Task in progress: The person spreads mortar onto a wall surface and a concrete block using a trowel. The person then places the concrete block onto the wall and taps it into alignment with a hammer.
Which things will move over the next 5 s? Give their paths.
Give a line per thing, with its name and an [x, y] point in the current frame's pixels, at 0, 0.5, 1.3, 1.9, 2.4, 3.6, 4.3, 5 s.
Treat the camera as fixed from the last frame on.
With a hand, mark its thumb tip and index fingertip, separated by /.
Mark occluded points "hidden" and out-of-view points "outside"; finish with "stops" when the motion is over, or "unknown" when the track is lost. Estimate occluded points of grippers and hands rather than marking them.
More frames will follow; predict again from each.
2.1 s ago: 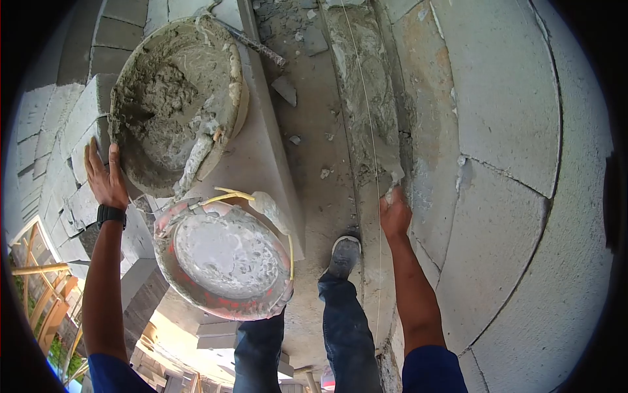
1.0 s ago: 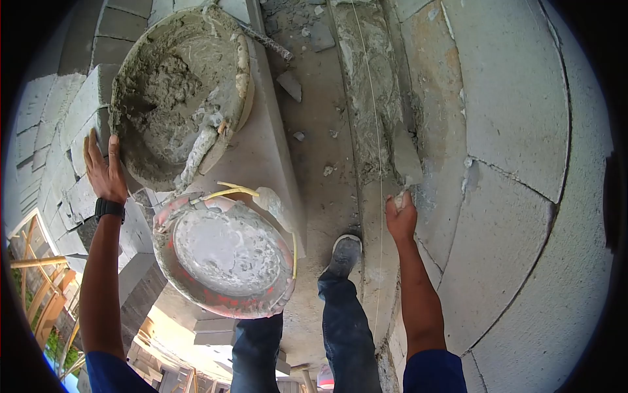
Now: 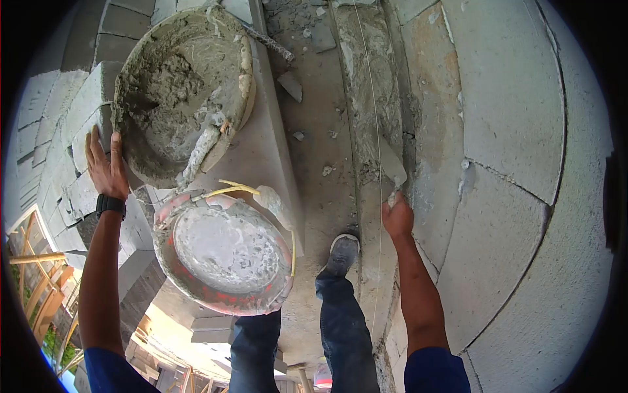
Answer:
metal trowel with wooden handle: [395, 174] [405, 172] [382, 152] [385, 158] [373, 79] [378, 178] [370, 198] [377, 195]
right hand: [385, 203]/[395, 200] [383, 193]/[393, 191] [373, 173]/[383, 177] [383, 173]/[375, 183] [369, 88]/[363, 104] [374, 199]/[380, 205] [368, 220]/[376, 220] [374, 215]/[379, 218]

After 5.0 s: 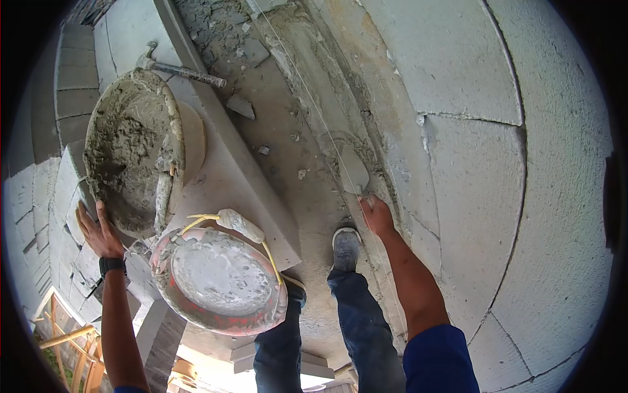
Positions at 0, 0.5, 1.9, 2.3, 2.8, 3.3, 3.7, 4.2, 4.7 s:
metal trowel with wooden handle: [355, 182] [332, 200] [353, 190] [348, 192] [340, 199] [356, 195] [372, 168] [372, 142] [356, 166]
right hand: [357, 202]/[365, 203] [346, 217]/[356, 215] [362, 204]/[366, 212] [356, 209]/[364, 219] [354, 214]/[363, 219] [361, 205]/[361, 217] [366, 197]/[376, 192] [359, 178]/[368, 168] [350, 190]/[360, 183]

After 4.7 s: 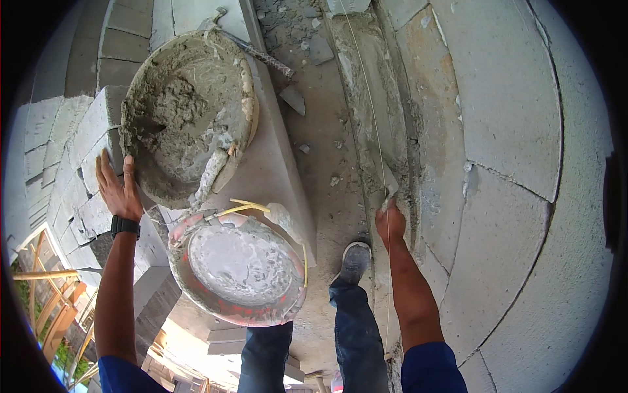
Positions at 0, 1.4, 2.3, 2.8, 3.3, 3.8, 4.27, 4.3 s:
metal trowel with wooden handle: [390, 188] [394, 178] [401, 187] [395, 208] [394, 199] [385, 146] [391, 169] [389, 158]
right hand: [378, 208]/[389, 204] [388, 207]/[397, 200] [387, 213]/[397, 211] [394, 219]/[392, 227] [393, 213]/[392, 222] [386, 164]/[389, 173] [389, 186]/[386, 198] [388, 176]/[385, 188]

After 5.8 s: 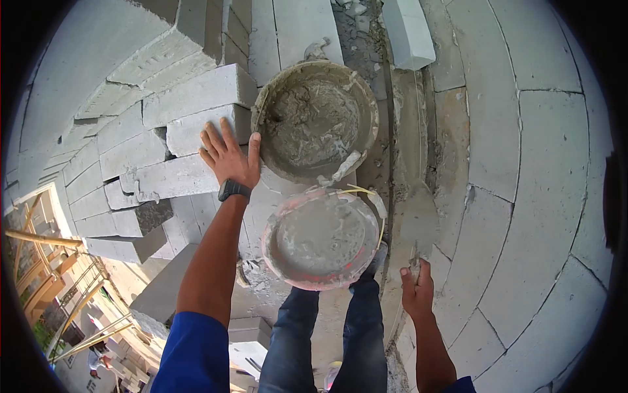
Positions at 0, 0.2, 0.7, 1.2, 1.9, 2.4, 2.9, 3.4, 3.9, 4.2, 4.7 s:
metal trowel with wooden handle: [417, 239] [363, 261] [331, 250] [346, 258] [446, 183] [420, 99] [425, 152] [440, 178] [335, 245] [335, 259] [352, 257]
left hand: [258, 137]/[222, 121] [262, 146]/[223, 121] [260, 164]/[226, 128] [274, 197]/[234, 163] [271, 133]/[227, 104] [281, 125]/[242, 98] [284, 126]/[240, 98] [285, 126]/[236, 100] [275, 183]/[235, 152] [265, 242]/[232, 219] [243, 149]/[207, 137]
right hand: [405, 272]/[414, 261] [363, 299]/[379, 287] [331, 285]/[343, 276] [346, 297]/[353, 287] [438, 222]/[438, 217] [418, 117]/[424, 117] [421, 176]/[428, 170] [435, 213]/[435, 210] [331, 274]/[343, 265] [337, 291]/[347, 279] [365, 291]/[369, 280]

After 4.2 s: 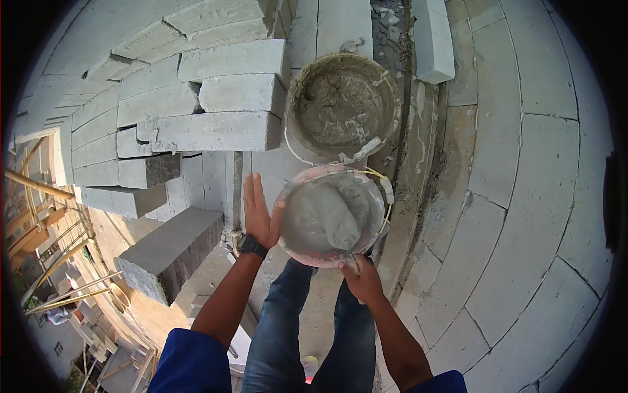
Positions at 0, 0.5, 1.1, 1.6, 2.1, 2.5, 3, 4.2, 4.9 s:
metal trowel with wooden handle: [342, 234] [357, 235] [440, 164] [431, 132] [431, 173] [426, 120] [428, 108] [425, 109] [414, 176]
left hand: [283, 203]/[254, 176] [279, 113]/[246, 96] [300, 112]/[258, 92] [303, 122]/[254, 94] [305, 123]/[257, 93] unknown
right hand: [341, 265]/[350, 256] [366, 270]/[370, 261] [434, 188]/[436, 184] [424, 151]/[431, 149] [421, 193]/[428, 190] [424, 133]/[424, 138] [429, 121]/[429, 124] [423, 121]/[424, 127] [412, 190]/[411, 195]

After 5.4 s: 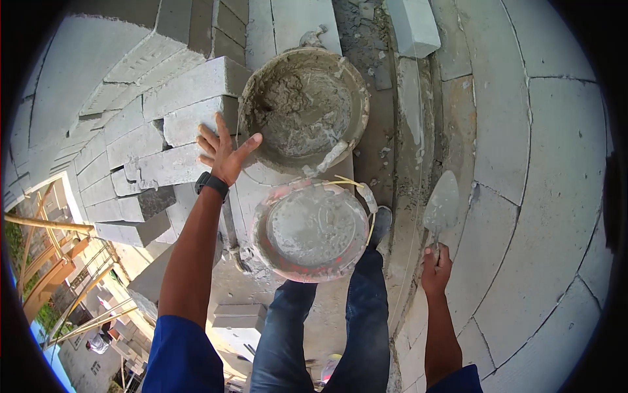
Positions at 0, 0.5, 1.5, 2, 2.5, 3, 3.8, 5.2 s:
metal trowel with wooden handle: [441, 214] [322, 233] [430, 238] [424, 161] [417, 158] [435, 235] [320, 248] [434, 19]
left hand: [261, 138]/[215, 117] [262, 271]/[235, 251] [327, 321]/[304, 302] [346, 317]/[328, 299] [345, 313]/[329, 298] [331, 317]/[317, 305] [252, 306]/[248, 293] [205, 90]/[173, 91]
right hand: [428, 250]/[429, 249] [318, 262]/[330, 254] [420, 268]/[421, 259] [417, 185]/[424, 180] [411, 175]/[413, 177] [420, 262]/[426, 258] [320, 281]/[335, 270] [431, 19]/[437, 23]

